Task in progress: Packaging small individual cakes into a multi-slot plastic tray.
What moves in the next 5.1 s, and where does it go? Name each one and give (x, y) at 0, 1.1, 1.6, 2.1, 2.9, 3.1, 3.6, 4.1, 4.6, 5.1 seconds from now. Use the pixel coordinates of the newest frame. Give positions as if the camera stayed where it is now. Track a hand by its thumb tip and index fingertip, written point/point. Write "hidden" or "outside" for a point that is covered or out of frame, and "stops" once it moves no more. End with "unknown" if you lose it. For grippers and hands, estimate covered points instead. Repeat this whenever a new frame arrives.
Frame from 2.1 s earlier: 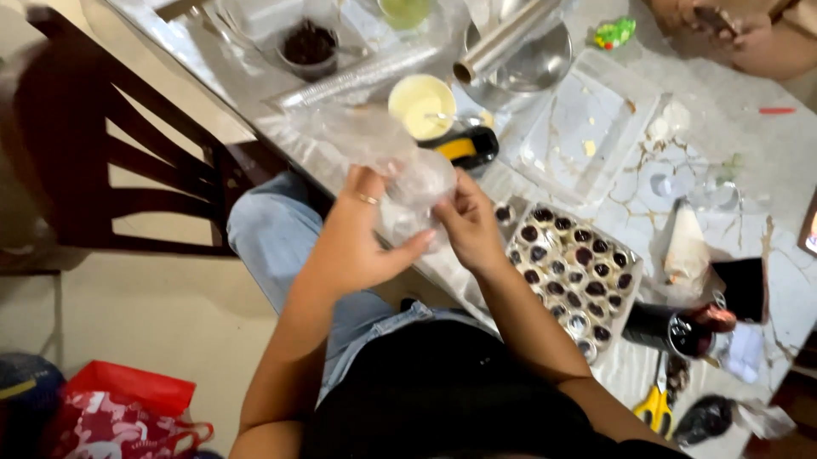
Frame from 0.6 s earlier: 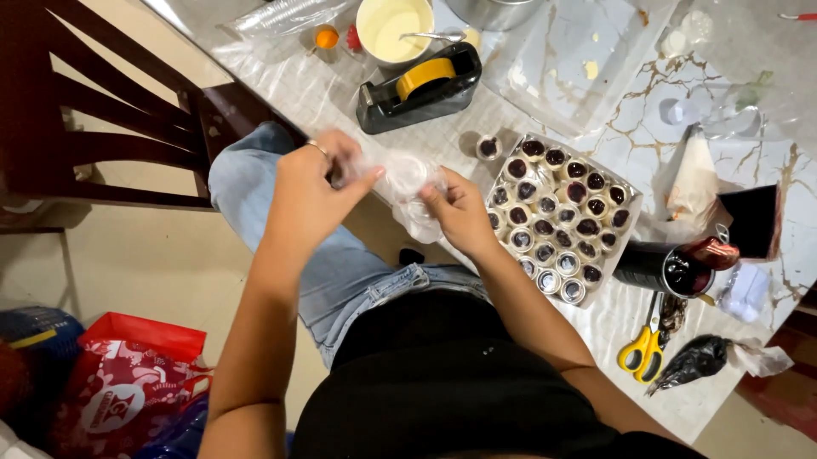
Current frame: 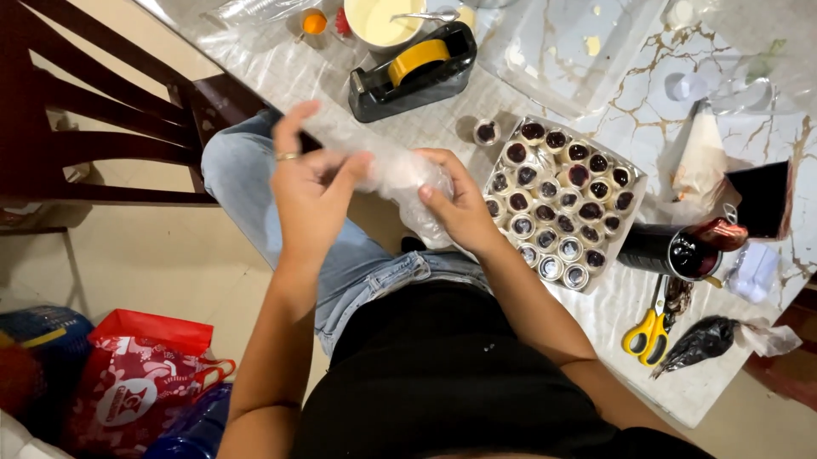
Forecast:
clear plastic bag of lids: (401, 181) (418, 189) (426, 210) (435, 194) (428, 145) (415, 144) (424, 147) (458, 119) (503, 49) (336, 63)
stack of clear plastic lids: hidden hidden hidden (416, 185) (399, 163) (391, 164) (388, 171) (394, 137) (315, 150) (301, 181)
left hand: (367, 159)/(327, 115) (395, 183)/(380, 146) (413, 181)/(401, 176) (431, 206)/(426, 165) (404, 187)/(402, 144) (401, 190)/(398, 151) (404, 186)/(397, 155) (411, 145)/(399, 126) (311, 148)/(310, 122) (302, 168)/(297, 160)
right hand: (420, 190)/(417, 157) (419, 182)/(413, 164) (446, 169)/(428, 165) (454, 137)/(440, 140) (424, 134)/(423, 126) (416, 137)/(414, 132) (415, 142)/(421, 137) (440, 119)/(468, 96) (511, 21)/outside outside/(338, 14)

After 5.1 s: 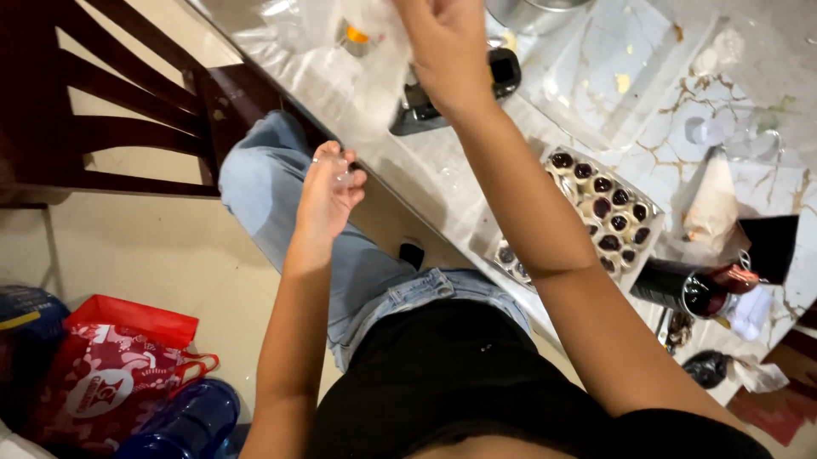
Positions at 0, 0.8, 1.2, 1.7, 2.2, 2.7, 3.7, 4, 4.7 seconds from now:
clear plastic bag of lids: (377, 57) (352, 73) stops
stack of clear plastic lids: (338, 173) (359, 135) (405, 155) (458, 178) stops
small berry-topped cake cup: (641, 212) (641, 212) (641, 212) (641, 212) (670, 201) (656, 202) (629, 208) (571, 216) (597, 204)
left hand: (340, 160)/(335, 152) (370, 144)/(353, 121) (456, 193)/(464, 167) (532, 222)/(532, 187) (464, 203)/(465, 168) (461, 201)/(463, 170) (558, 224)/(575, 176) (577, 235)/(589, 201) (574, 223)/(600, 179)
right hand: outside/(407, 11) (434, 106)/(439, 100) (562, 215)/(562, 201) (594, 249)/(605, 245) (654, 223)/(658, 212) (646, 211)/(652, 206) (640, 210)/(649, 204) (599, 208)/(617, 186) (607, 266)/(640, 181)

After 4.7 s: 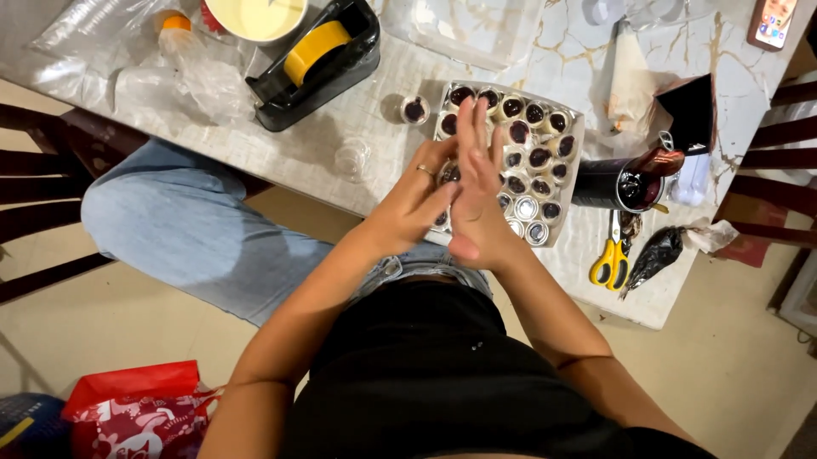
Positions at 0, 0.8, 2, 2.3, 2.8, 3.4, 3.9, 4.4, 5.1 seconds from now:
small berry-topped cake cup: (451, 176) (440, 187) (390, 185) (428, 167) (485, 135) (490, 136) (483, 132) stops
small berry-topped cake cup: (558, 121) (558, 121) (558, 121) (558, 121) (558, 121) (558, 121) (558, 121) (563, 126) (481, 170)
left hand: (449, 194)/(459, 136) (436, 187)/(432, 147) (395, 175)/(404, 159) (460, 183)/(462, 140) (488, 142)/(513, 124) (497, 139)/(508, 136) (484, 143)/(497, 134) (416, 153)/(426, 140) (437, 200)/(442, 159)
right hand: (471, 246)/(474, 144) (458, 177)/(459, 143) (527, 164)/(531, 148) (559, 154)/(561, 143) (556, 152)/(555, 146) (549, 157)/(543, 152) (554, 142)/(584, 130) (551, 132)/(583, 128) (473, 177)/(498, 156)

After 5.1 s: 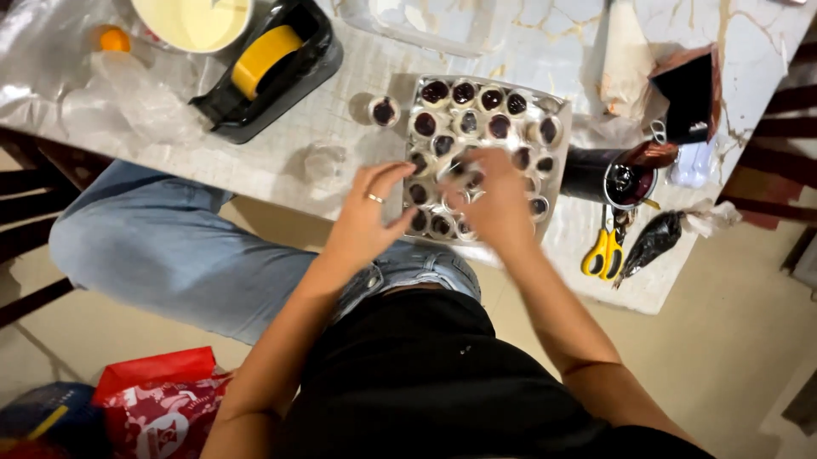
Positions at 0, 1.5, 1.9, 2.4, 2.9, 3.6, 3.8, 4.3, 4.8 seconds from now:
small berry-topped cake cup: (460, 172) (272, 203) (288, 208) (304, 206) (324, 202) (425, 185) (467, 172) (539, 141) (529, 141)
left hand: (409, 211)/(411, 170) (295, 214)/(274, 185) (291, 209)/(291, 182) (291, 186)/(287, 175) (325, 175)/(281, 157) (413, 164)/(373, 124) (421, 168)/(404, 133) (373, 186)/(375, 174) (350, 187)/(341, 144)
right hand: (449, 183)/(474, 159) (307, 203)/(300, 190) (308, 199)/(302, 181) (321, 183)/(309, 174) (349, 164)/(326, 167) (445, 177)/(424, 155) (477, 167)/(467, 150) (543, 128)/(542, 125) (521, 133)/(531, 125)

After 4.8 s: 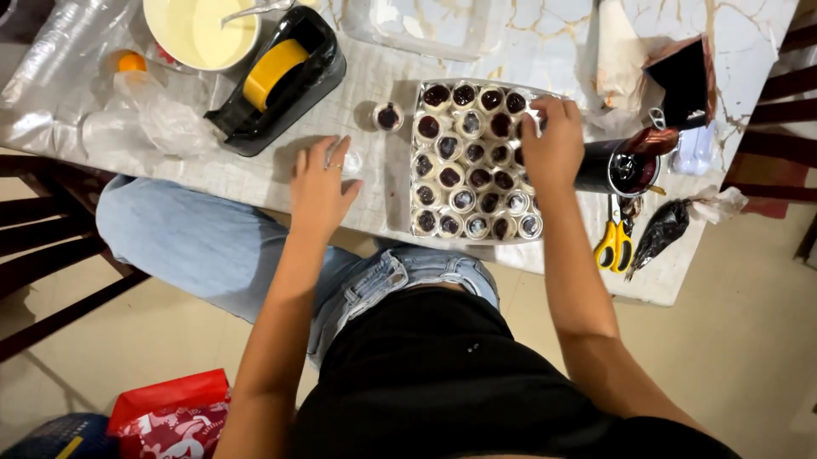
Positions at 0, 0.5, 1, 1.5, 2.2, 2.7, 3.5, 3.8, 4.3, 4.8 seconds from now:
small berry-topped cake cup: (514, 102) (514, 102) (514, 102) (522, 101) (481, 130) (444, 148) (420, 164) (404, 179) (394, 191) (403, 193)
left hand: (358, 183)/(347, 141) (352, 183)/(343, 142) (353, 182)/(337, 143) (365, 180)/(347, 139) (481, 162)/(480, 99) (451, 171)/(446, 110) (411, 175)/(410, 133) (397, 181)/(399, 155) (382, 184)/(388, 178) (387, 184)/(385, 178)
right hand: (523, 119)/(532, 111) (391, 176)/(395, 157) (537, 97)/(540, 99) (538, 97)/(542, 101) (506, 120)/(499, 121) (466, 152)/(449, 119) (422, 179)/(422, 142) (417, 178)/(408, 153) (404, 185)/(409, 152) (412, 178)/(424, 147)

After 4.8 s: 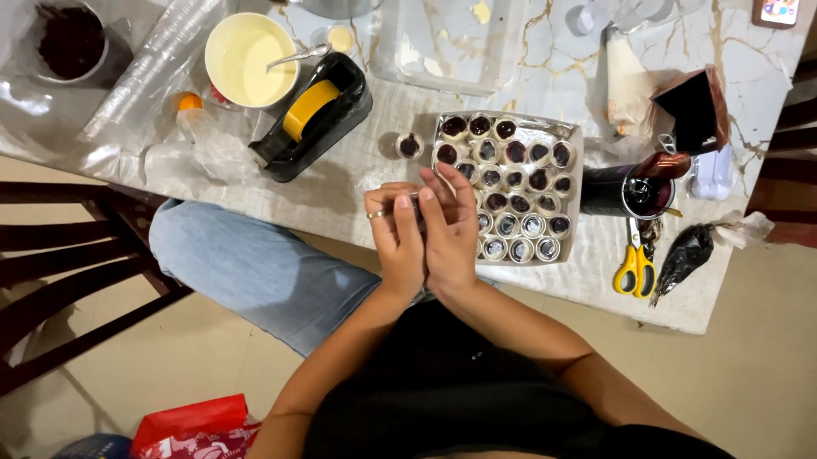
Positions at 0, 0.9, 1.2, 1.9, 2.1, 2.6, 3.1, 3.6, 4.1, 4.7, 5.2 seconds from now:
small berry-topped cake cup: (419, 207) (555, 125) (545, 133) (529, 132) stops
small berry-topped cake cup: (504, 129) (504, 129) (504, 129) (504, 129) (504, 129) (504, 129) (504, 129) (504, 129) (504, 129) (507, 132) (305, 189)
left hand: (405, 199)/(404, 195) (403, 179)/(391, 154) (398, 183)/(398, 170) (407, 192)/(410, 187) (405, 192)/(408, 186) (433, 189)/(440, 180) (465, 181)/(477, 170) (473, 183)/(484, 168) (446, 187)/(462, 165) (387, 190)/(385, 155) (329, 204)/(316, 178)
right hand: (428, 194)/(439, 168) (569, 116)/(563, 114) (557, 126)/(559, 126) (523, 130)/(528, 129) (517, 154)/(527, 154) (519, 159)/(528, 159) (509, 176)/(512, 175) (525, 139)/(528, 131) (520, 129)/(524, 127) (522, 126)/(525, 123) (393, 183)/(372, 158)

